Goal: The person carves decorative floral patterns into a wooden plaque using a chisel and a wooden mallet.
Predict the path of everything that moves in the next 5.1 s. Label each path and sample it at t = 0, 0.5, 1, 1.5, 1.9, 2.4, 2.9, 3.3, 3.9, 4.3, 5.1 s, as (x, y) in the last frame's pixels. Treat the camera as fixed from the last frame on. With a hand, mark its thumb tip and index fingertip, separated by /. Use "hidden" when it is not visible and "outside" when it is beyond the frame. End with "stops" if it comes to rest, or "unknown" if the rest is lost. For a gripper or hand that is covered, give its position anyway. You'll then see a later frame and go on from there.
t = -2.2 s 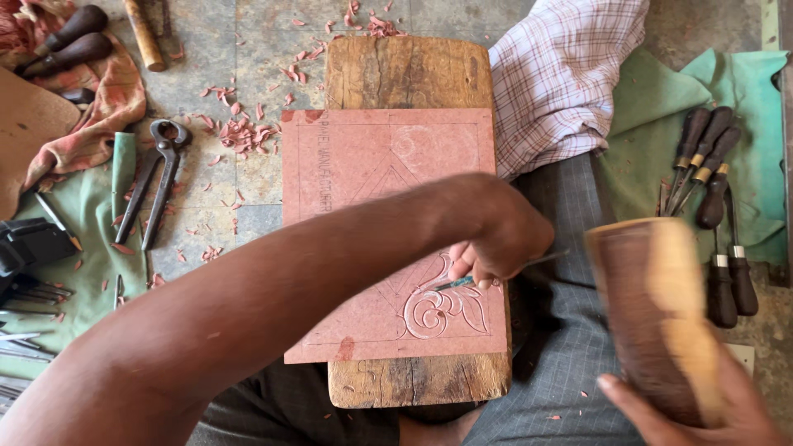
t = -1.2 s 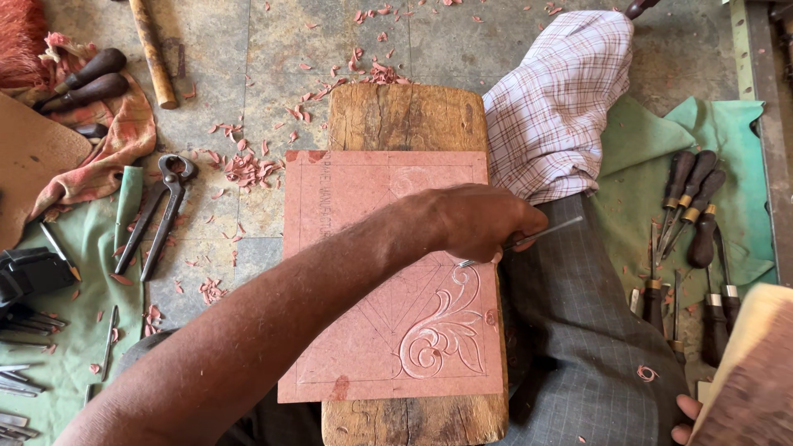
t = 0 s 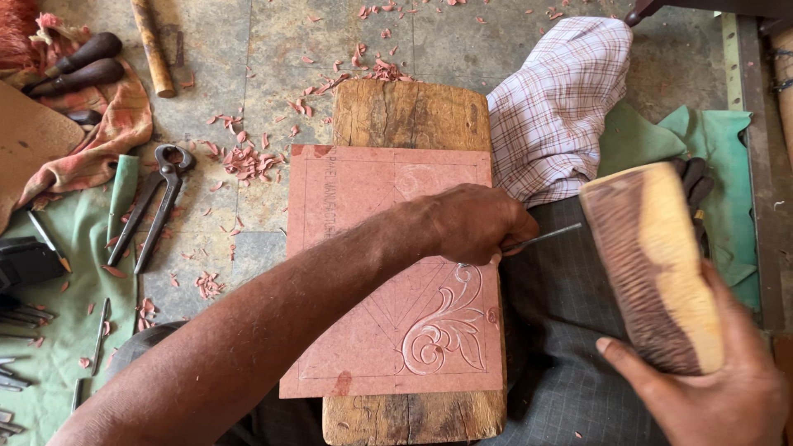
thin metal carving chisel: (523, 244) (514, 227) (504, 217) (495, 214) (487, 214) (482, 213) (471, 217) (463, 218) (452, 226) (444, 229) (433, 244)
two-tone wooden block mallet: (653, 270) (645, 245) (630, 215) (647, 158) (611, 167) (585, 164) (578, 129) (553, 146) (520, 154) (497, 142) (435, 177)
left hand: (499, 255)/(498, 252) (488, 244)/(492, 241) (480, 236)/(489, 230) (477, 233)/(483, 226) (471, 231)/(475, 227) (471, 232)/(471, 224) (471, 238)/(465, 228) (468, 239)/(461, 229) (460, 241)/(449, 239) (452, 245)/(446, 245) (446, 254)/(443, 263)
right hand: (618, 336)/(682, 262) (622, 316)/(692, 229) (620, 286)/(681, 195) (621, 256)/(664, 149) (613, 243)/(648, 130) (605, 231)/(622, 117) (595, 222)/(600, 108) (585, 222)/(579, 107) (582, 220)/(543, 113) (565, 225)/(515, 114) (519, 221)/(443, 145)

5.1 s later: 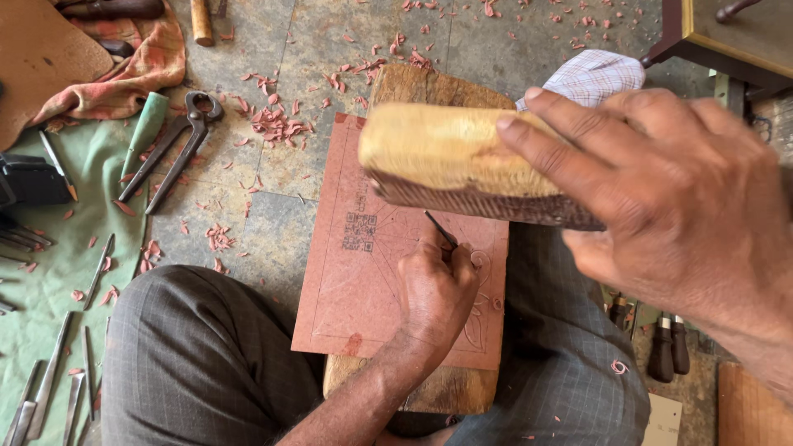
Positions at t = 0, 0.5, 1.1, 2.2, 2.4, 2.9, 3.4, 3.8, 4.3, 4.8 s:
thin metal carving chisel: (449, 238) (444, 259) hidden (426, 272) (424, 278) (425, 285) (420, 287) (427, 283) (436, 277) (445, 271)
two-tone wooden block mallet: (489, 167) (482, 200) (457, 217) (533, 233) (529, 231) (522, 234) (515, 238) (518, 255) (499, 245) (495, 208)
left hand: (460, 248)/(456, 257) (459, 252)/(454, 255) (458, 254)/(451, 241) (452, 263)/(440, 253) (456, 266)/(445, 252) (460, 269)/(447, 253) (459, 272)/(458, 266) (474, 268)/(456, 251) (474, 269)/(457, 243) (453, 251)/(451, 247)
right hand: (556, 220)/(511, 137) (543, 216)/(482, 170) (503, 221)/(452, 204) (618, 273)/(556, 213) (616, 271)/(557, 213) (613, 264)/(544, 208) (595, 253)/(533, 217) (554, 270)/(498, 249) (560, 253)/(504, 232) (574, 216)/(523, 186)

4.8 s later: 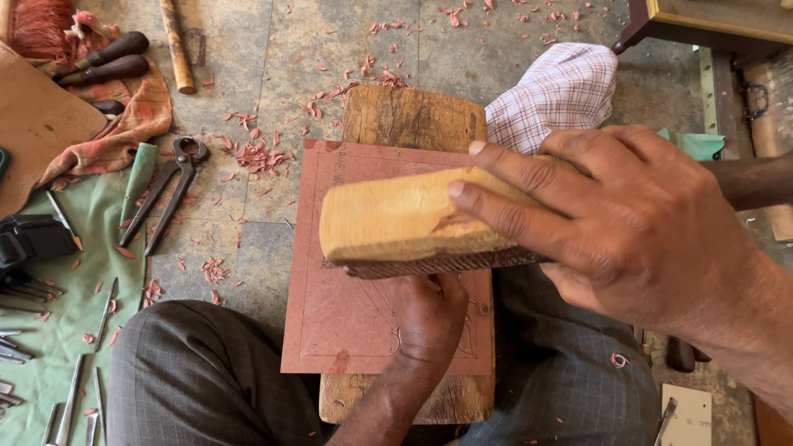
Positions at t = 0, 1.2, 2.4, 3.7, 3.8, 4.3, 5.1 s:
thin metal carving chisel: (435, 282) (448, 235) (478, 231) (512, 242) (515, 244) (525, 256) (536, 284)
two-tone wooden block mallet: (449, 221) (494, 168) (570, 168) (662, 204) (637, 229) (657, 266) (692, 337)
left hand: (440, 262)/(438, 258) (461, 245)/(449, 240) (480, 251)/(473, 237) (502, 267)/(504, 253) (503, 269)/(504, 255) (506, 275)/(511, 263) (501, 290)/(517, 287)
right hand: (525, 219)/(469, 197) (560, 223)/(524, 128) (596, 234)/(599, 130) (629, 285)/(682, 199) (628, 290)/(683, 209) (629, 324)/(678, 266) (608, 389)/(678, 330)

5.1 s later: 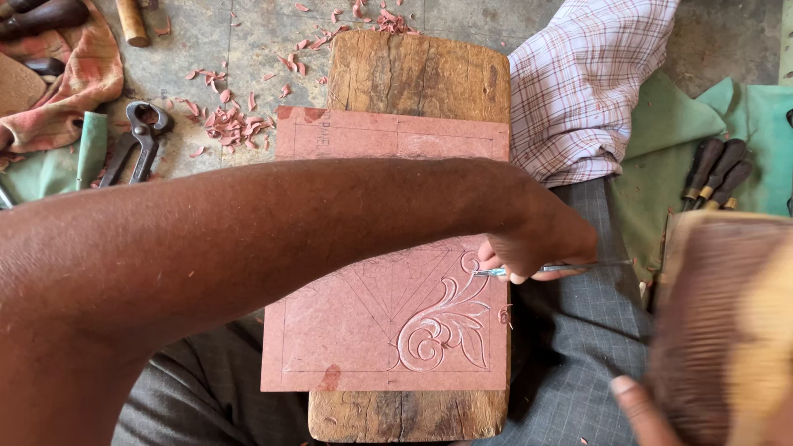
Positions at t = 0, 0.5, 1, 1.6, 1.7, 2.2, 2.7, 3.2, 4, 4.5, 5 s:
thin metal carving chisel: (551, 268) (556, 285) (555, 295) (516, 318) (510, 321) (477, 341) (524, 375) (454, 206) (472, 194) (474, 195) (481, 198)
two-tone wooden block mallet: (729, 328) (702, 357) (689, 373) (681, 361) (711, 370) (729, 393) (704, 379) (685, 366) (686, 359) (631, 294) (629, 92)
left hand: (511, 274)/(529, 270) (508, 280)/(524, 281) (509, 282)/(516, 287) (487, 255)/(497, 266) (472, 241)/(486, 251) (440, 356)/(459, 343) (496, 420)/(503, 401) (458, 236)/(455, 221) (473, 222)/(465, 197) (474, 224)/(464, 207) (473, 224)/(468, 215)
right hand: (623, 377)/(712, 318) (614, 386)/(682, 344) (613, 381)/(671, 348) (620, 379)/(672, 350) (622, 379)/(674, 352) (633, 384)/(680, 361) (640, 387)/(682, 367) (642, 393)/(681, 379) (635, 388)/(681, 370) (599, 360)/(681, 283) (612, 208)/(669, 73)

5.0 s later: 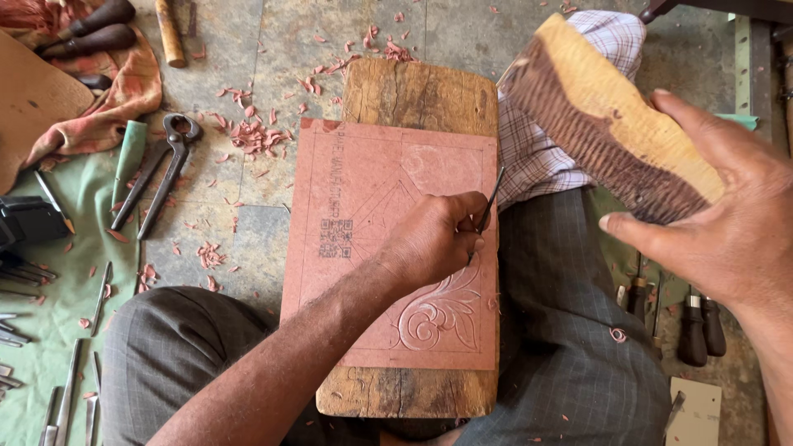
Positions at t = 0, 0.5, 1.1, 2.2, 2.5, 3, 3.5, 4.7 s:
thin metal carving chisel: (484, 217) (490, 219) (499, 225) (506, 233) (508, 235) (508, 238) (505, 249) (512, 252)
two-tone wooden block mallet: (611, 126) (623, 157) (659, 164) (669, 195) (673, 205) (661, 224) (643, 259) (658, 271)
left hand: (478, 241)/(473, 232) (474, 238)/(477, 235) (480, 243)/(480, 243) (489, 259)/(489, 251) (488, 260)/(490, 251) (490, 262)/(490, 254) (490, 268)/(486, 260) (493, 270)/(491, 268)
right hand: (601, 225)/(642, 111) (615, 241)/(655, 134) (625, 260)/(670, 161) (627, 282)/(684, 195) (626, 287)/(678, 207) (623, 301)/(681, 223) (620, 318)/(677, 251) (619, 332)/(679, 269)

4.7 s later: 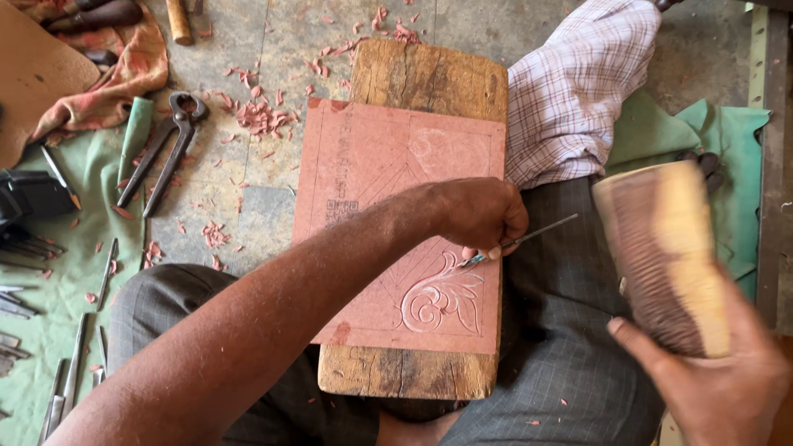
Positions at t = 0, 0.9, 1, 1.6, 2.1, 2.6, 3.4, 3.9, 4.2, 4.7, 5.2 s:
thin metal carving chisel: (517, 242) (515, 243) (517, 245) (476, 232) (458, 333) (464, 414) (384, 343) (420, 285) (421, 287) hidden hidden
two-tone wooden block mallet: (663, 263) (679, 264) (650, 269) (677, 299) (711, 379) (725, 384) (722, 379) (600, 292) (490, 237) (430, 252) (411, 253)
left hand: (497, 259)/(496, 257) (496, 262)/(495, 257) (495, 264)/(495, 257) (470, 241)/(472, 237) (428, 356)/(434, 351) (462, 404)/(458, 394) (409, 339)/(403, 334) (441, 278)/(440, 281) (445, 289)/(438, 275) (456, 294)/(455, 270) (458, 295)/(463, 264)
right hand: (621, 322)/(684, 261) (621, 322)/(684, 262) (615, 324)/(679, 262) (643, 358)/(675, 309) (743, 413)/(708, 355) (759, 411)/(718, 352) (762, 410)/(718, 355) (614, 368)/(650, 280) (574, 297)/(529, 215) (486, 253)/(424, 239) (498, 250)/(439, 237)

